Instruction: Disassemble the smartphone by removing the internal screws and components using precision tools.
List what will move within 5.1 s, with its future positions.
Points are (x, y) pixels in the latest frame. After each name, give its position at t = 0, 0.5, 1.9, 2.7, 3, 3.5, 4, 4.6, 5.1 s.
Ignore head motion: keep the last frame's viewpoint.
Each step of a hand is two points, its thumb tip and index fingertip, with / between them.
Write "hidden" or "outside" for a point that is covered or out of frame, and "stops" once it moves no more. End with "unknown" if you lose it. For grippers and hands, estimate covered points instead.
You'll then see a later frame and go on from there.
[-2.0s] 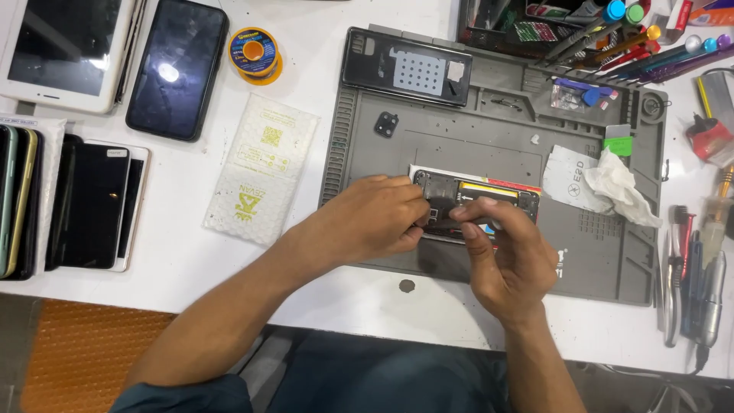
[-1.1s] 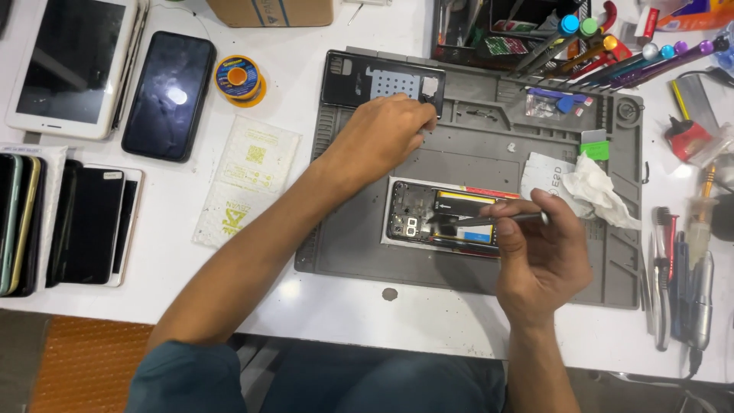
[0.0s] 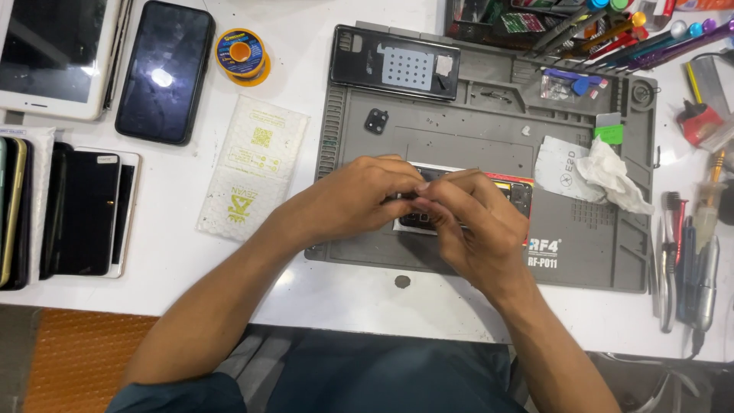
gray precision screwdriver: (419, 193) hidden (434, 184) (434, 183) (465, 188) (459, 183) (453, 184) (441, 187) (442, 184)
left hand: (418, 207)/(433, 199) (433, 201)/(446, 197) (424, 207)/(425, 202) (425, 210)/(421, 192) (399, 206)/(427, 177) (392, 199)/(410, 183) (395, 198)/(409, 184) (422, 208)/(450, 167) (402, 174)/(415, 160)
right hand: (426, 197)/(419, 187) (431, 193)/(445, 172) (441, 198)/(436, 176) (428, 203)/(440, 172) (456, 195)/(501, 148) (451, 191)/(484, 141) (448, 193)/(469, 149) (442, 199)/(449, 167) (434, 195)/(455, 154)

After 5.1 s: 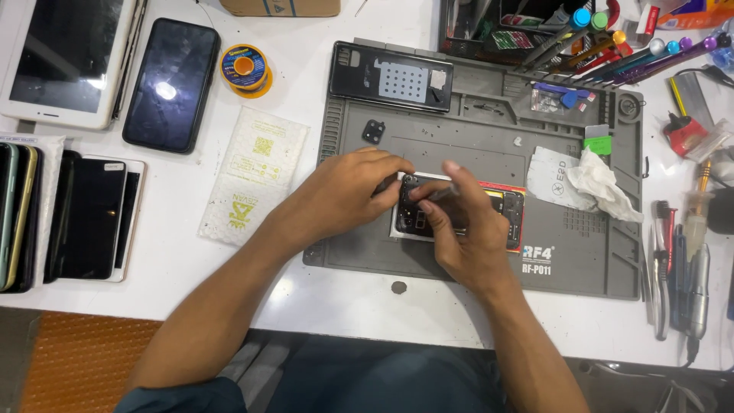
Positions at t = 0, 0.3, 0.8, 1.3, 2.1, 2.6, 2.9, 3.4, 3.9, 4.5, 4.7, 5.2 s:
gray precision screwdriver: (436, 192) (492, 182) (594, 183) (502, 257) (495, 236) (488, 214) (488, 213) (481, 216) (483, 221) (500, 203) (527, 160) (483, 150)
black plastic motherboard cover: (419, 206) (419, 206) (419, 206) (419, 206) (421, 207) (421, 204) (421, 204) (422, 201) (424, 196) (440, 143) (450, 120) (442, 116)
left hand: (398, 182)/(411, 169) (395, 188)/(408, 168) (425, 246)/(432, 174) (421, 249)/(427, 176) (418, 244)/(428, 177) (423, 234)/(433, 173) (423, 237)/(432, 172) (426, 237)/(431, 174) (434, 233)/(438, 169) (441, 181)/(459, 104) (466, 160)/(462, 89) (462, 149)/(441, 91)
right hand: (429, 202)/(448, 163) (470, 187)/(548, 144) (574, 185)/(644, 158) (485, 240)/(454, 201) (481, 217)/(449, 197) (470, 216)/(446, 197) (469, 217)/(446, 206) (464, 216)/(442, 214) (473, 204)/(451, 237) (483, 208)/(456, 191) (499, 161)/(489, 133) (475, 153)/(463, 122)

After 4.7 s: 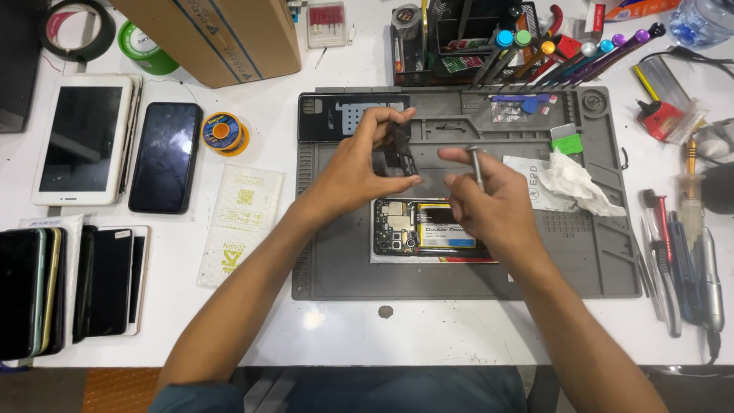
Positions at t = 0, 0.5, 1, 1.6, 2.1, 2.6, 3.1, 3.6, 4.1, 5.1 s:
gray precision screwdriver: (478, 174) (441, 169) (444, 165) (486, 160) (556, 219) (548, 207) (514, 193) (509, 197) (499, 194) (499, 194)
black plastic motherboard cover: (399, 149) (393, 145) (389, 142) (379, 147) (334, 218) (343, 216) (349, 219) (354, 224) (357, 221) (335, 216)
left hand: (418, 184)/(402, 121) (416, 173)/(386, 125) (417, 167)/(383, 120) (389, 177)/(377, 88) (318, 240)/(342, 194) (337, 237)/(331, 208) (337, 239)/(341, 204) (353, 234)/(354, 214) (350, 229)/(350, 216) (416, 268)/(414, 206)
right hand: (451, 179)/(440, 154) (434, 173)/(418, 147) (438, 164)/(420, 131) (472, 159)/(471, 127) (549, 229)/(562, 193) (543, 207)/(588, 184) (508, 196)/(536, 180) (494, 197)/(525, 185) (492, 193)/(513, 182) (486, 190)/(516, 179)

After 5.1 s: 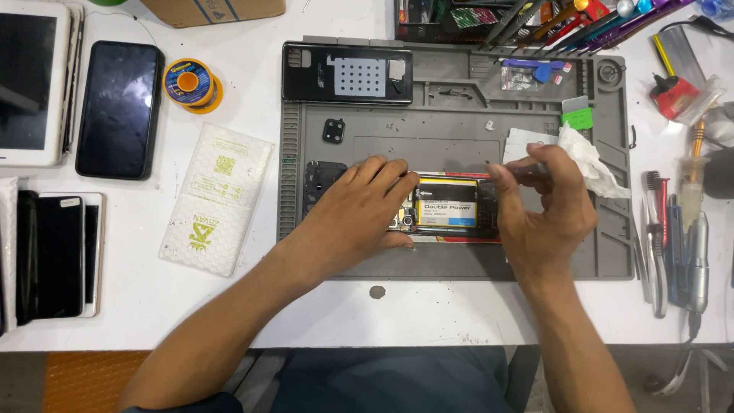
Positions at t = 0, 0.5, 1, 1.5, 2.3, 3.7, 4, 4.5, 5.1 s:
gray precision screwdriver: (512, 170) (508, 167) (512, 168) (516, 163) (523, 155) (544, 162) (544, 164) (525, 167) (534, 173)
left hand: (410, 246)/(412, 180) (410, 244)/(414, 172) (376, 244)/(381, 174) (374, 243)/(379, 174) (503, 174)/(491, 168) (477, 180)/(471, 178) (474, 182)/(467, 180) (473, 184)/(471, 179) (472, 186)/(474, 183)
right hand: (496, 165)/(533, 154) (498, 161)/(519, 148) (510, 166)/(530, 146) (511, 168)/(538, 139) (509, 155)/(531, 136) (553, 159)/(579, 120) (550, 161)/(574, 125) (521, 167)/(541, 139) (522, 173)/(549, 150)

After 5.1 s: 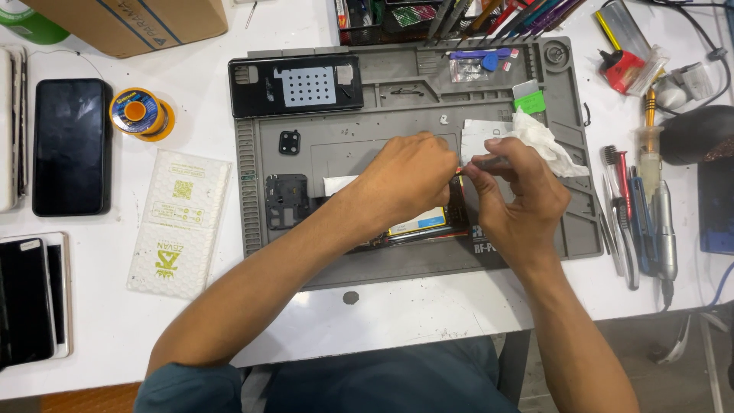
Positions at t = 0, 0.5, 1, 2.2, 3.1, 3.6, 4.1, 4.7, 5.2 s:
gray precision screwdriver: (484, 164) (483, 158) (474, 167) (486, 160) (529, 156) (480, 160) (462, 168) (466, 164) (505, 181)
left hand: (434, 182)/(435, 179) (430, 236)/(426, 182) (463, 177)/(477, 146) (443, 183)/(450, 172) (439, 171)/(438, 173) (359, 130)/(375, 130) (359, 123)/(375, 119) (433, 178)/(431, 175) (433, 175)/(428, 175)
right hand: (474, 165)/(493, 141) (474, 156)/(489, 125) (481, 164)/(483, 136) (476, 163)/(508, 125) (522, 157)/(590, 119) (475, 166)/(513, 124) (448, 174)/(475, 149) (473, 169)/(497, 127) (504, 188)/(543, 148)

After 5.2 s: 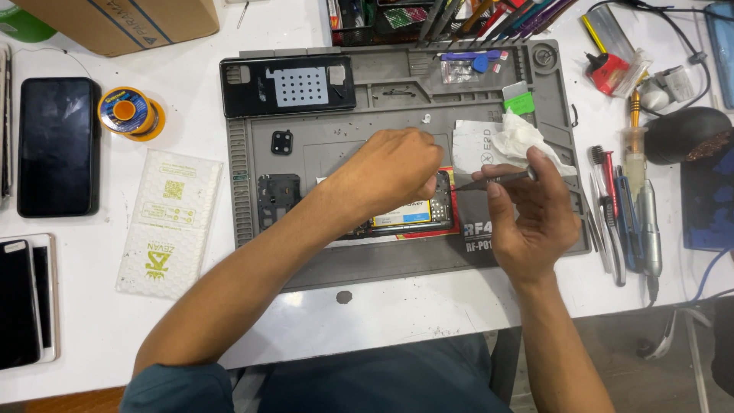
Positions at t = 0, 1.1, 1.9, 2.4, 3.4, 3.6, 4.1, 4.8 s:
gray precision screwdriver: (495, 180) (478, 180) (472, 183) (479, 181) (485, 180) (472, 184) (490, 175) (486, 184)
left hand: (425, 175)/(420, 175) (356, 130)/(373, 117) (426, 236)/(436, 178) (429, 234)/(437, 179) (474, 195)/(464, 191) (468, 201)/(464, 179) (466, 191)/(461, 188) (438, 198)/(440, 189)
right hand: (494, 187)/(532, 148) (475, 186)/(495, 148) (456, 180)/(484, 165) (472, 185)/(488, 158) (500, 178)/(495, 153) (474, 179)/(484, 162) (493, 176)/(499, 149) (480, 186)/(511, 153)

